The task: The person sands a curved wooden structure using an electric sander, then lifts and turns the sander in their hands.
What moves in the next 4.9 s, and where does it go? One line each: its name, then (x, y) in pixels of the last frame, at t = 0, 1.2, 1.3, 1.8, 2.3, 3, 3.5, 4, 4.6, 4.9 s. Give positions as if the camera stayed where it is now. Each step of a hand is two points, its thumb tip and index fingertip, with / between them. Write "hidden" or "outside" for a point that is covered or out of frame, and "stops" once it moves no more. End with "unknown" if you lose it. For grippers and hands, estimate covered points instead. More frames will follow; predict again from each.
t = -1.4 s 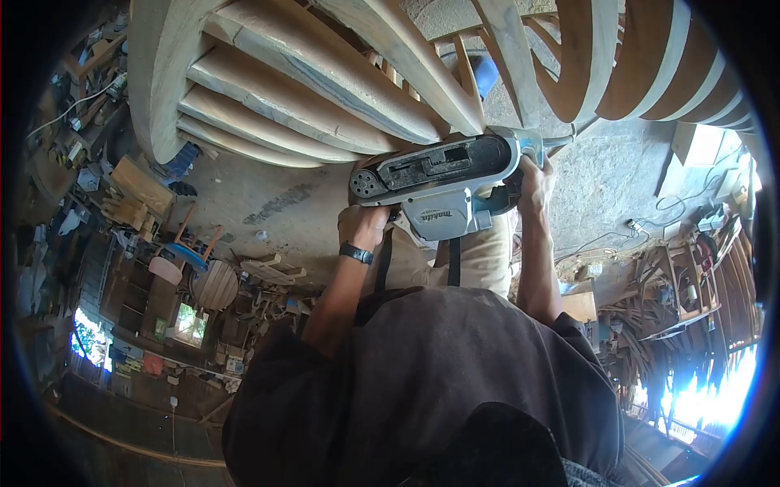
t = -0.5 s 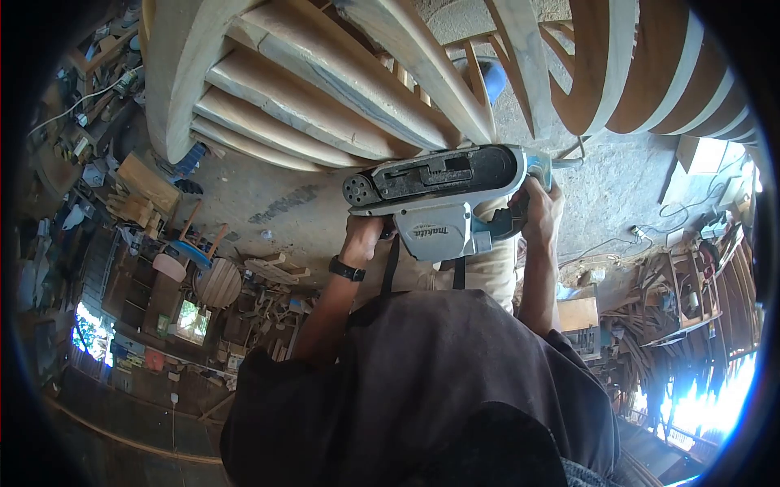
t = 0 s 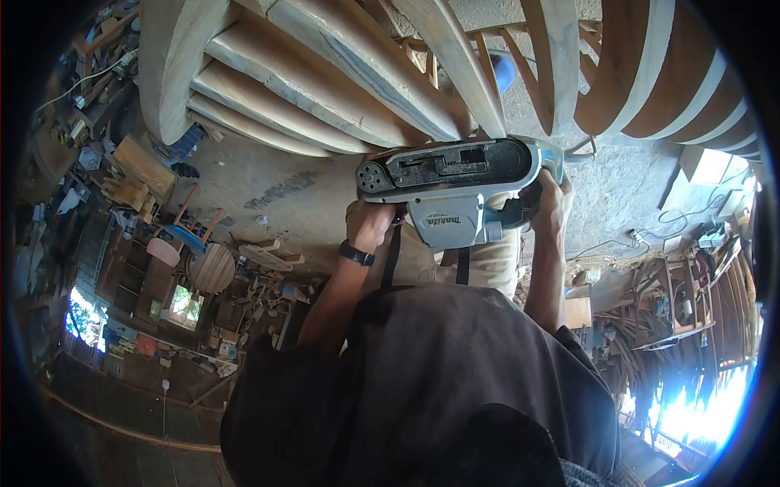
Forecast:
grey and teal Makita belt sander: (456, 192) (455, 195) (456, 192) (454, 189) (450, 200) (451, 192) (450, 204) (447, 197) (445, 201) (439, 193)
left hand: (396, 191)/(400, 192) (393, 190)/(398, 189) (397, 190)/(401, 187) (395, 191)/(401, 188) (382, 190)/(389, 188) (395, 191)/(399, 187) (375, 198)/(388, 189) (388, 193)/(395, 189) (379, 193)/(389, 190) (376, 191)/(385, 189)

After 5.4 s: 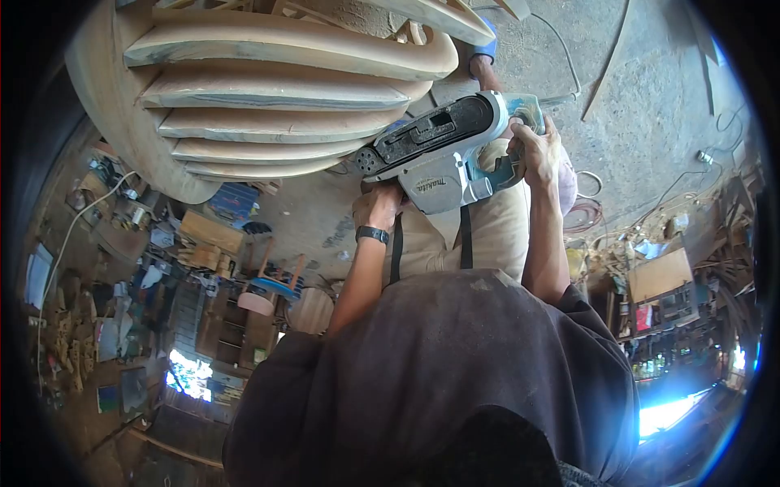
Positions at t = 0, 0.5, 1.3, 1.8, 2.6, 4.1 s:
grey and teal Makita belt sander: (448, 156) (437, 162) (372, 158) (376, 161) (344, 146) (337, 113)
left hand: (403, 184)/(407, 183) (390, 187)/(395, 188) (299, 215)/(318, 210) (305, 206)/(349, 213) (273, 198)/(325, 218) (248, 181)/(301, 192)
right hand: (514, 122)/(521, 122) (509, 136)/(513, 129) (490, 99)/(483, 91) (487, 97)/(487, 94) (503, 72)/(509, 29) (543, 31)/outside

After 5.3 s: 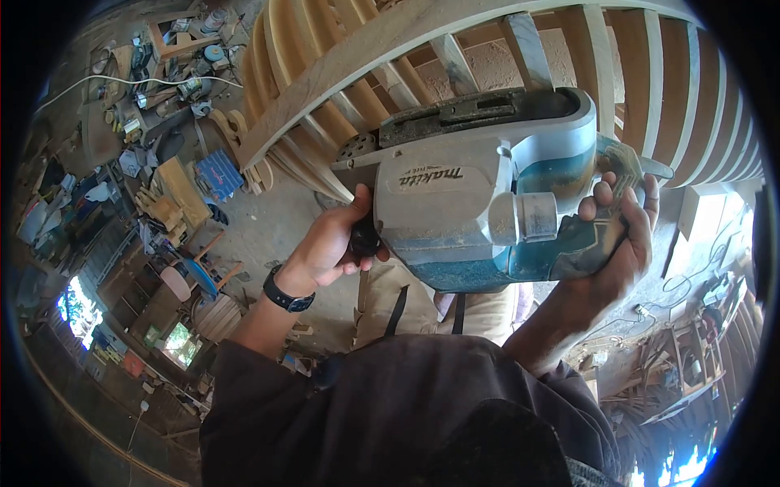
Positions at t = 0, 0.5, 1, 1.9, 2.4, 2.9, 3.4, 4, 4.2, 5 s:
grey and teal Makita belt sander: (478, 185) (487, 258) (475, 270) (462, 281) (460, 281) (460, 282) (459, 283) (444, 233) (423, 224) (393, 190)
left hand: (355, 180)/(389, 222) (405, 265)/(412, 261) (394, 285)/(395, 271) (392, 297)/(392, 283) (391, 303)/(390, 286) (387, 296)/(392, 280) (393, 290)/(398, 274) (363, 251)/(380, 258) (333, 235)/(353, 245) (319, 208)/(333, 224)
right hand: (631, 198)/(643, 174) (585, 266)/(584, 248) (579, 261)/(568, 245) (562, 280)/(556, 260) (554, 286)/(544, 265) (535, 285)/(533, 280) (542, 277)/(536, 267) (545, 246)/(535, 231) (537, 243)/(524, 229) (569, 186)/(548, 165)

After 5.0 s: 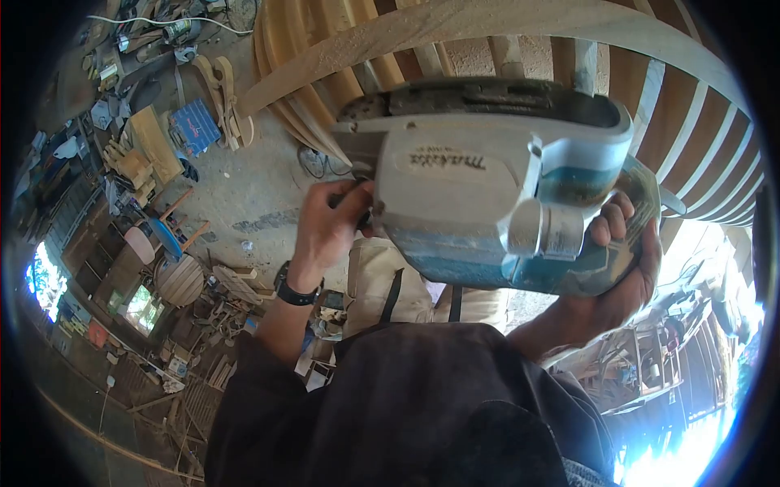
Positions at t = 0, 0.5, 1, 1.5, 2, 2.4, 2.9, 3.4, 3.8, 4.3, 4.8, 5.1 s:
grey and teal Makita belt sander: (485, 180) (505, 181) (512, 181) (504, 173) (499, 186) (493, 200) (513, 210) (500, 219) (512, 210) (506, 209) (503, 229) (502, 235)
left hand: (367, 182)/(376, 203) (384, 189)/(394, 196) (375, 192)/(378, 213) (360, 184)/(366, 202) (367, 185)/(376, 189) (378, 185)/(376, 205) (496, 171)/(441, 179) (477, 178)/(445, 179) (528, 139)/(469, 145) (501, 139)/(448, 139) (493, 146)/(458, 147) (496, 159)/(452, 163)
right hand: (654, 225)/(639, 199) (666, 227)/(653, 201) (660, 228)/(647, 203) (658, 221)/(643, 191) (631, 244)/(614, 217) (557, 276)/(588, 245) (503, 288)/(519, 264) (471, 303)/(488, 274) (475, 297)/(488, 272) (473, 298)/(480, 270) (469, 307)/(478, 281) (468, 312)/(476, 288)

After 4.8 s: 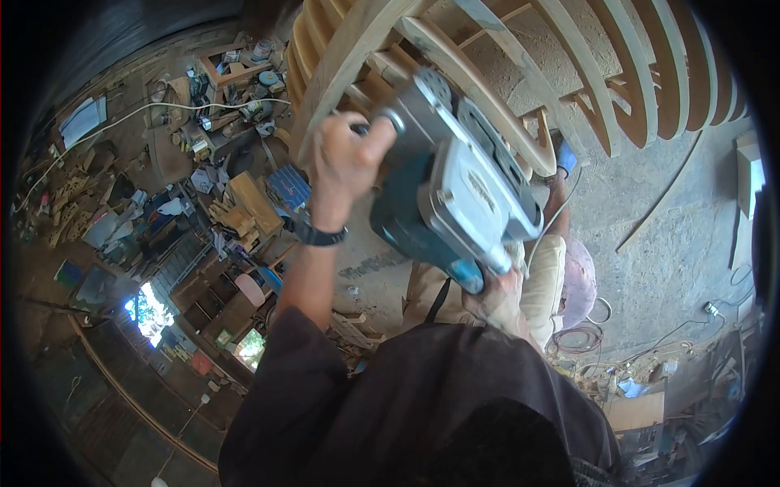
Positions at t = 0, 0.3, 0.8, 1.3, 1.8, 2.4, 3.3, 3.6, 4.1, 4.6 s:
grey and teal Makita belt sander: (453, 190) (459, 198) (444, 180) (464, 198) (484, 206) (448, 177) (411, 159) (400, 155) (400, 150) (407, 145)
left hand: (379, 126)/(368, 138) (388, 133)/(373, 149) (367, 120)/(357, 131) (394, 143)/(383, 153) (435, 170)/(419, 180) (365, 140)/(359, 141) (339, 180)/(346, 193) (344, 181)/(357, 195) (355, 188)/(360, 207) (355, 187)/(356, 210)
right hand: (471, 282)/(470, 253) (474, 289)/(473, 262) (465, 279)/(461, 253) (482, 283)/(481, 255) (498, 277)/(499, 254) (474, 263)/(479, 243) (484, 197)/(475, 163) (470, 177)/(471, 139) (502, 154)/(465, 117) (488, 141)/(471, 116)

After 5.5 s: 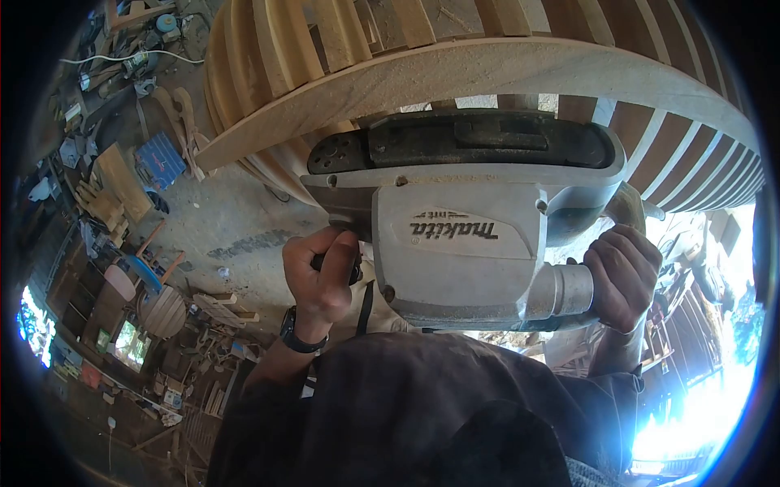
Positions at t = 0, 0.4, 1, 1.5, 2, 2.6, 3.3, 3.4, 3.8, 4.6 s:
grey and teal Makita belt sander: (470, 219) (445, 235) (486, 230) (493, 225) (478, 249) (474, 224) (448, 232) (451, 228) (460, 255) (458, 277)
left hand: (346, 238)/(343, 265) (339, 254)/(336, 277) (376, 251)/(368, 276) (366, 243)/(365, 268) (382, 270)/(379, 286) (350, 245)/(357, 263) (337, 249)/(340, 252) (323, 243)/(331, 247) (373, 268)/(375, 278) (399, 285)/(387, 279)
right hand: (575, 262)/(595, 252) (547, 262)/(560, 261) (586, 264)/(604, 255) (596, 267)/(611, 254) (562, 274)/(574, 273) (584, 265)/(596, 251) (562, 274)/(570, 255) (565, 274)/(572, 253) (550, 287)/(550, 275) (537, 274)/(544, 271)

